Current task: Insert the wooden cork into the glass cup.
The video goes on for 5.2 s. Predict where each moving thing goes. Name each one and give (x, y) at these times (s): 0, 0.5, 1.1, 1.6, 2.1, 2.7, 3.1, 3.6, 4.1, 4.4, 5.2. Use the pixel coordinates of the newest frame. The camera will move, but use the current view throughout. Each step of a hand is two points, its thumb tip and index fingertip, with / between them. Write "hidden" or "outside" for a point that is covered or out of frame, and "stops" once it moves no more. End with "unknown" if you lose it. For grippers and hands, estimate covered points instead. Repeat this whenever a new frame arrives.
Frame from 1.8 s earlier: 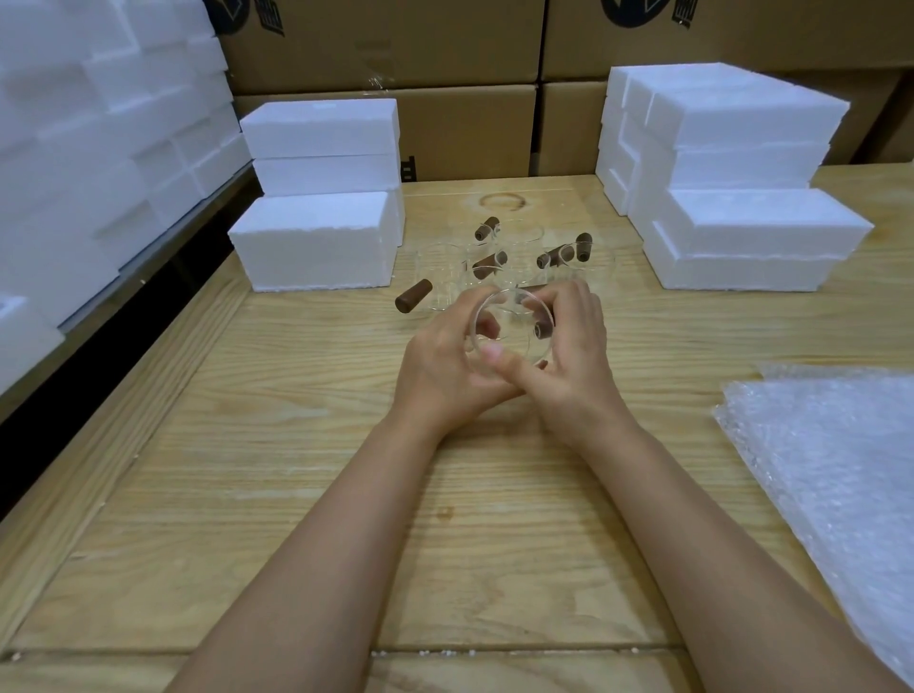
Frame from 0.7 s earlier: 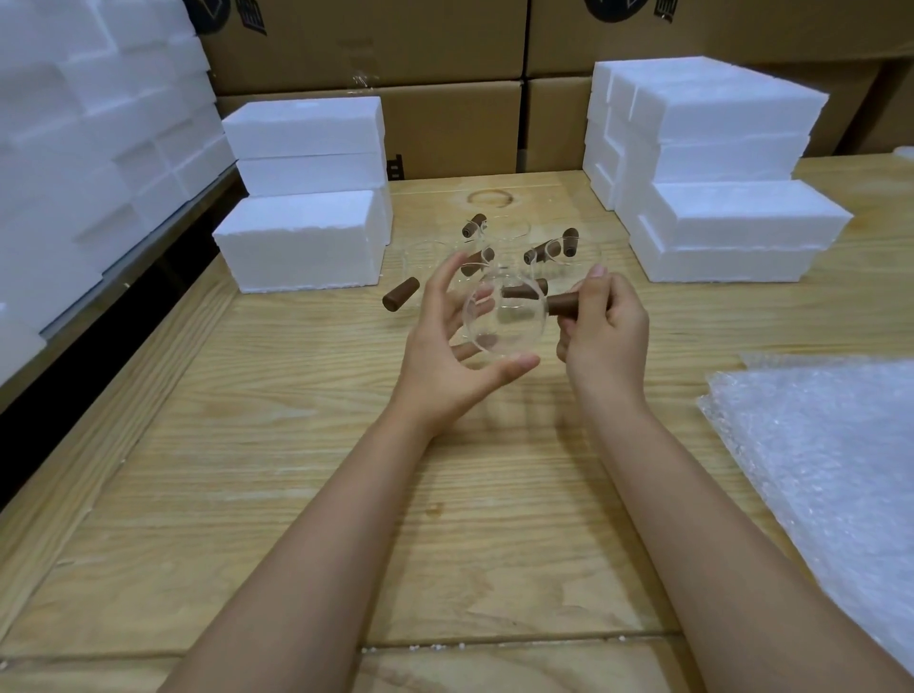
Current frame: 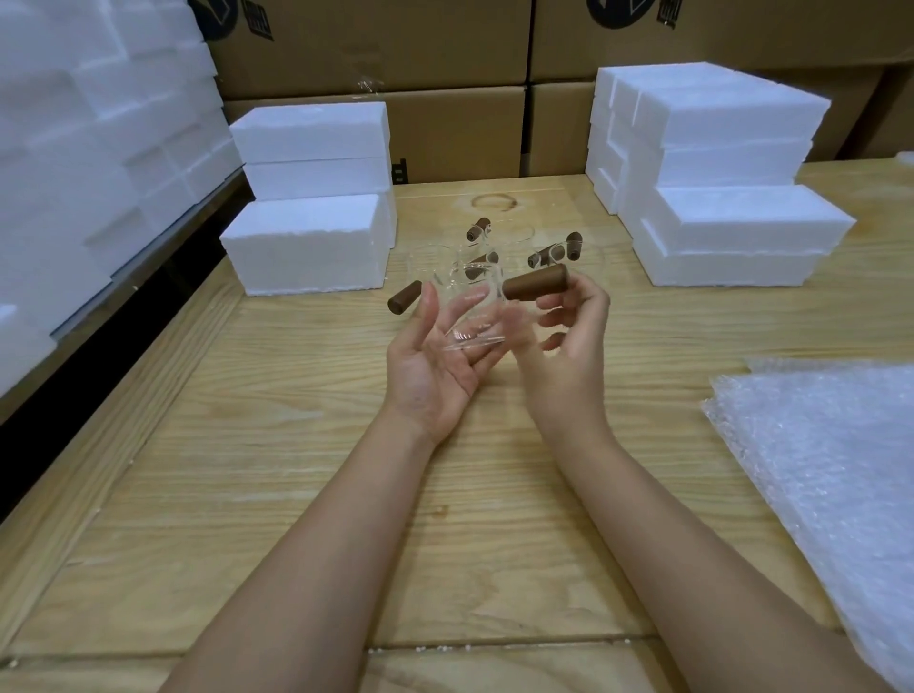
glass cup with wooden handle: (470, 304) (481, 288) (482, 289) (498, 290) (500, 291) (517, 284) (515, 288) (511, 294) (501, 300) (483, 310) (507, 322)
left hand: (437, 282)/(498, 295) (460, 285)/(507, 287) (479, 296)/(508, 283) (482, 297)/(500, 282) (482, 294)/(487, 279) (502, 308)/(504, 292) (505, 312)/(494, 293) (514, 309)/(523, 299) (504, 308)/(502, 283) (510, 305)/(504, 297) (547, 345)/(490, 289)
right hand: (505, 306)/(549, 272) (485, 301)/(505, 300) (454, 324)/(537, 298) (518, 307)/(528, 303) (461, 324)/(535, 289) (534, 296)/(533, 295) (492, 299)/(548, 275) (549, 288)/(503, 287) (523, 284)/(519, 296) (529, 294)/(513, 290) (588, 302)/(566, 327)

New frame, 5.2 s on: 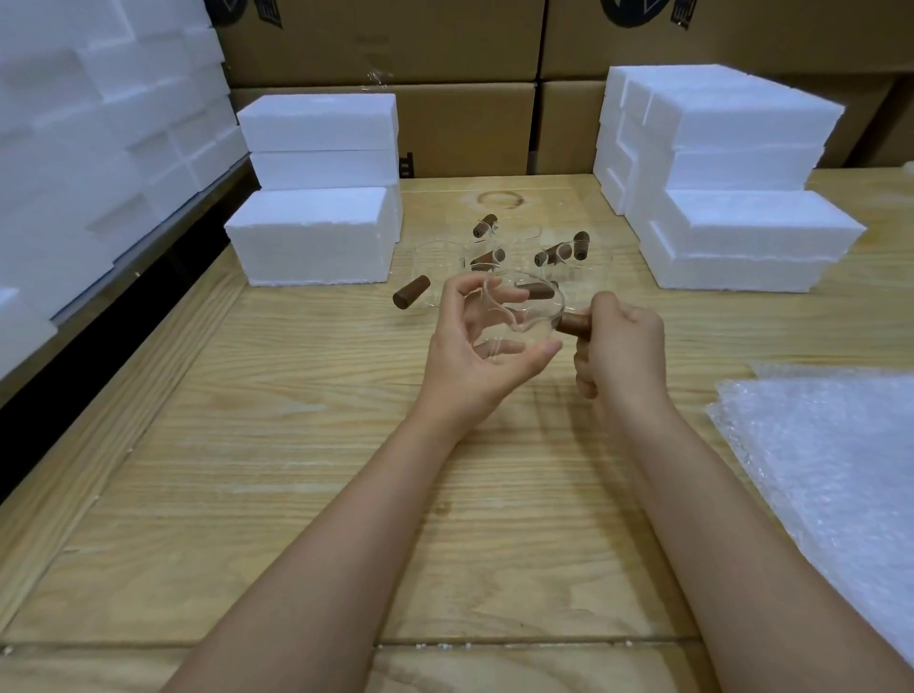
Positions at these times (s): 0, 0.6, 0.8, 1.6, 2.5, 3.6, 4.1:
glass cup with wooden handle: (514, 320) (496, 327) (488, 332) (482, 313) (504, 302) (526, 334) (533, 326)
left hand: (555, 344)/(498, 286) (492, 291)/(540, 299) (483, 292)/(528, 323) (489, 283)/(527, 303) (509, 307)/(509, 275) (532, 368)/(523, 291) (549, 373)/(530, 276)
right hand: (596, 302)/(574, 327) (503, 299)/(511, 281) (504, 307)/(500, 281) (513, 285)/(483, 282) (541, 282)/(544, 282) (572, 313)/(568, 320) (579, 302)/(567, 310)

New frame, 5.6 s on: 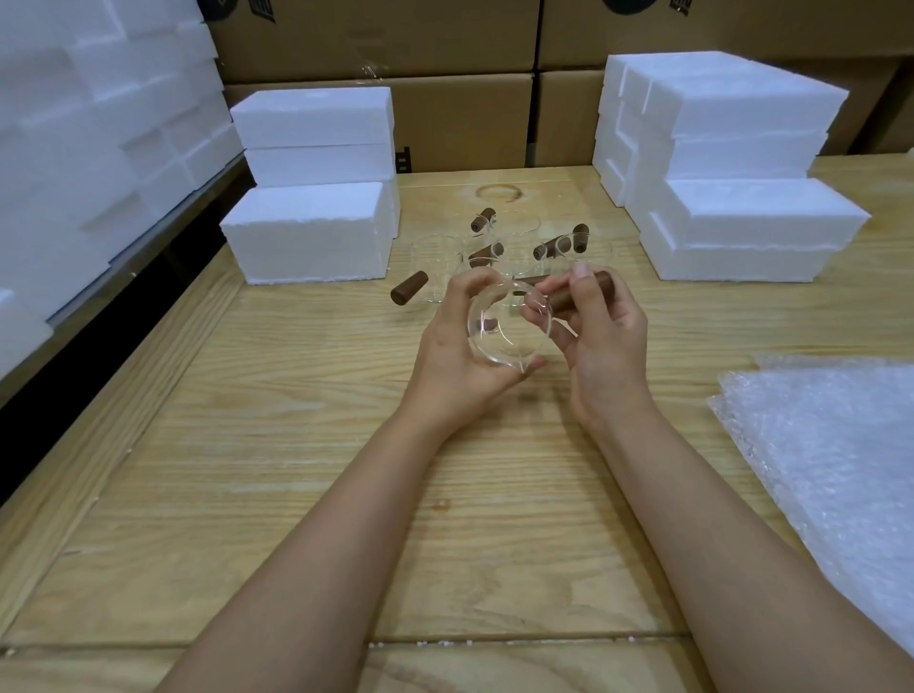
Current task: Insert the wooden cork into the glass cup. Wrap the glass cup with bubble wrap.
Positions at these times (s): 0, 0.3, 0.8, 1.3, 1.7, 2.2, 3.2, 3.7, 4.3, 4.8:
glass cup with wooden handle: (510, 323) (515, 315) (531, 328) (508, 308) (517, 330) (516, 341) stops
bubble wrap bag: (844, 467) (844, 467) (844, 467) (844, 467) (844, 467) (844, 467) (726, 310) (671, 236) (557, 286) (520, 294)
left hand: (544, 356)/(500, 280) (548, 359)/(505, 272) (532, 361)/(526, 280) (538, 356)/(493, 273) (549, 366)/(504, 302) (540, 378)/(501, 318) (544, 334)/(498, 279) (487, 307)/(487, 292) (505, 338)/(443, 241) (437, 230)/(439, 226)
right hand: (569, 266)/(556, 286) (574, 264)/(555, 294) (574, 294)/(567, 302) (572, 266)/(571, 280) (585, 284)/(580, 310) (581, 300)/(573, 320) unknown

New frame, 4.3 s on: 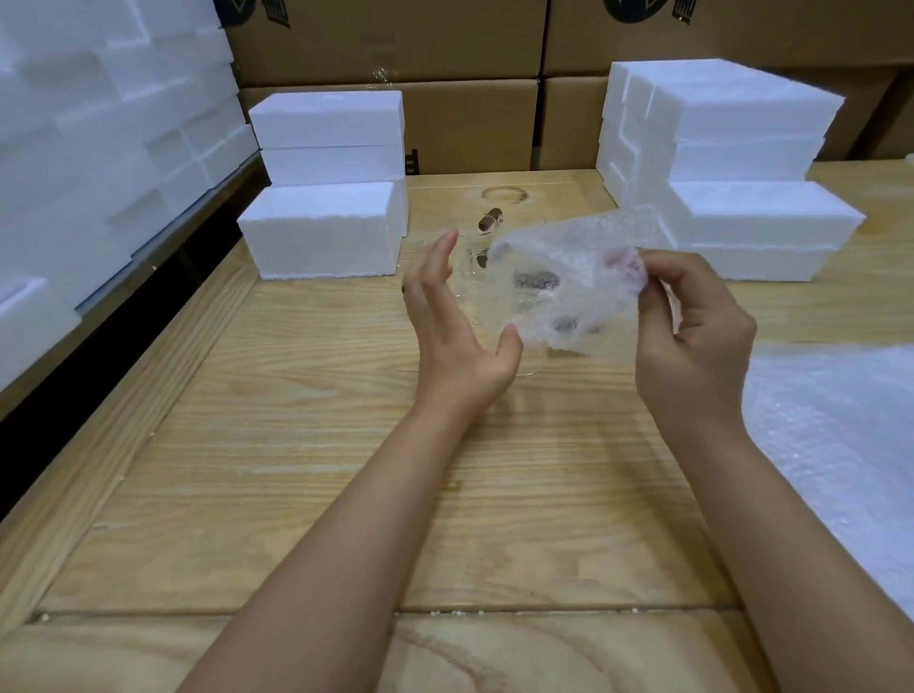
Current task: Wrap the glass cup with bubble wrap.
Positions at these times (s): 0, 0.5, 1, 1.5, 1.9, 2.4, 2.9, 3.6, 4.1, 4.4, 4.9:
glass cup with wooden handle: (520, 334) (520, 334) (520, 334) (520, 334) (535, 325) (532, 310) (496, 309) (498, 316) (501, 311) (504, 309) (536, 278)
bubble wrap bag: (564, 279) (530, 285) (425, 264) (408, 277) (416, 283) (417, 291) (443, 300) (467, 297) (466, 291) (469, 282) (521, 258)
left hand: (513, 330)/(456, 235) (452, 223)/(454, 219) (359, 215)/(379, 176) (450, 283)/(439, 269) (416, 268)/(411, 252) (419, 280)/(415, 257) (444, 274)/(458, 248) (446, 252)/(469, 210) (461, 290)/(468, 249) (484, 272)/(499, 267) (574, 335)/(495, 255)
right hand: (640, 274)/(621, 259) (604, 289)/(605, 250) (424, 375)/(409, 339) (578, 317)/(552, 277) (599, 331)/(584, 296) (593, 314)/(582, 294) (564, 319)/(557, 293) (554, 328)/(548, 304) (554, 324)/(547, 299) (542, 326)/(540, 308) (583, 295)/(593, 266)

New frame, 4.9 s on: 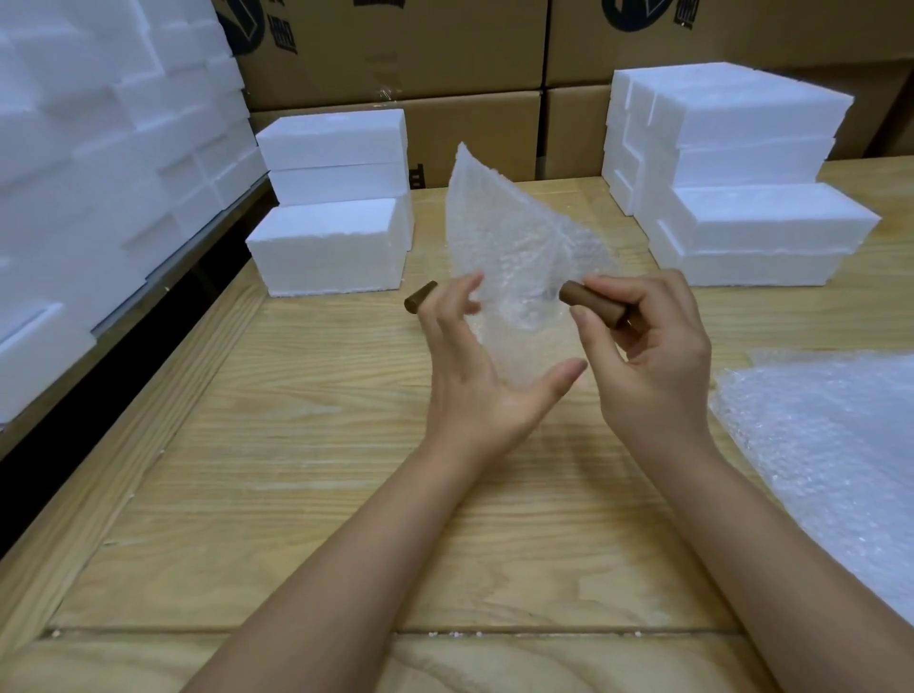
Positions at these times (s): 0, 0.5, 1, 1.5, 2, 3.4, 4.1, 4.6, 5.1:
glass cup with wooden handle: (526, 294) (547, 290) (525, 311) (492, 305) (494, 314) (524, 362) (502, 361) (516, 362) (519, 358)
bubble wrap bag: (517, 272) (547, 306) (546, 329) (530, 323) (542, 341) (573, 312) (533, 323) (541, 345) (532, 344)
left hand: (571, 349)/(489, 270) (577, 365)/(573, 309) (502, 306)/(492, 293) (527, 311)/(520, 290) (530, 326)/(503, 292) (523, 322)/(533, 316) (494, 320)/(500, 313) (502, 309)/(512, 293) (507, 350)/(522, 295)
right hand: (579, 308)/(587, 280) (602, 304)/(614, 291) (612, 309)/(601, 290) (543, 334)/(554, 323) (588, 316)/(576, 338) (567, 313)/(568, 315) (550, 282)/(552, 276) (506, 355)/(525, 312) (535, 343)/(511, 306)

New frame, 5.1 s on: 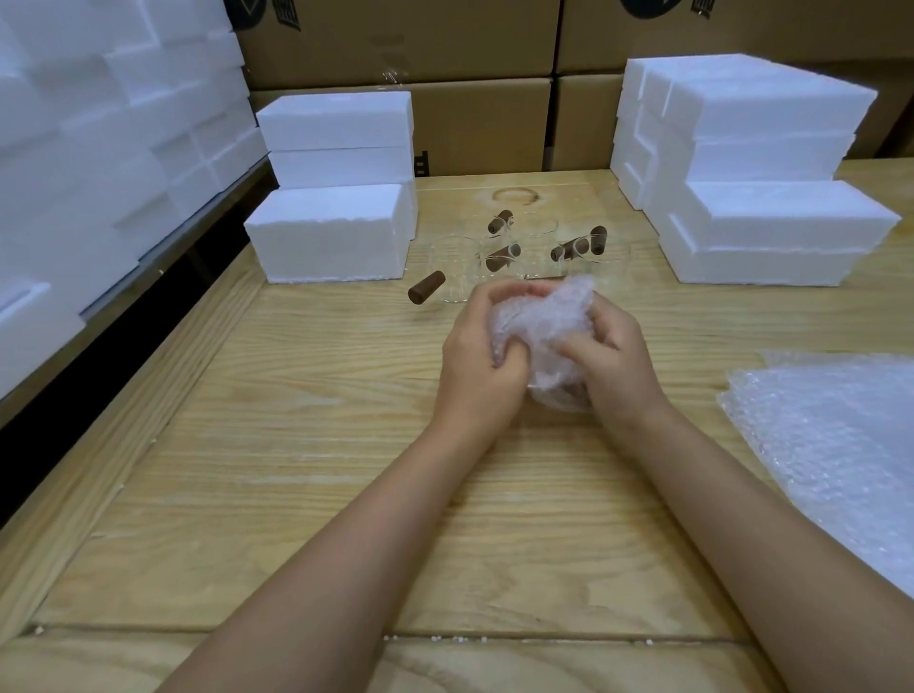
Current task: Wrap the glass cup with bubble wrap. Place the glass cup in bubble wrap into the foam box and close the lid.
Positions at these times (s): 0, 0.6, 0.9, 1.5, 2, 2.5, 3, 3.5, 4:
glass cup with wooden handle: (531, 353) (541, 350) (522, 340) (531, 336) (540, 340) (562, 332) (453, 301) (433, 325) (429, 330)
bubble wrap bag: (543, 339) (544, 345) (522, 334) (531, 332) (540, 336) (563, 331) (465, 298) (442, 320) (433, 326)
left hand: (516, 344)/(534, 287) (538, 346)/(543, 283) (499, 350)/(516, 273) (520, 351)/(527, 285) (528, 333)/(530, 288) (577, 374)/(555, 271) (487, 319)/(421, 266) (465, 336)/(406, 291) (553, 296)/(533, 246)
right hand: (546, 338)/(522, 299) (550, 330)/(530, 289) (513, 343)/(528, 281) (513, 344)/(523, 291) (542, 329)/(540, 287) (579, 336)/(572, 289) (566, 298)/(553, 301) (561, 327)/(550, 322) (755, 232)/(764, 208)

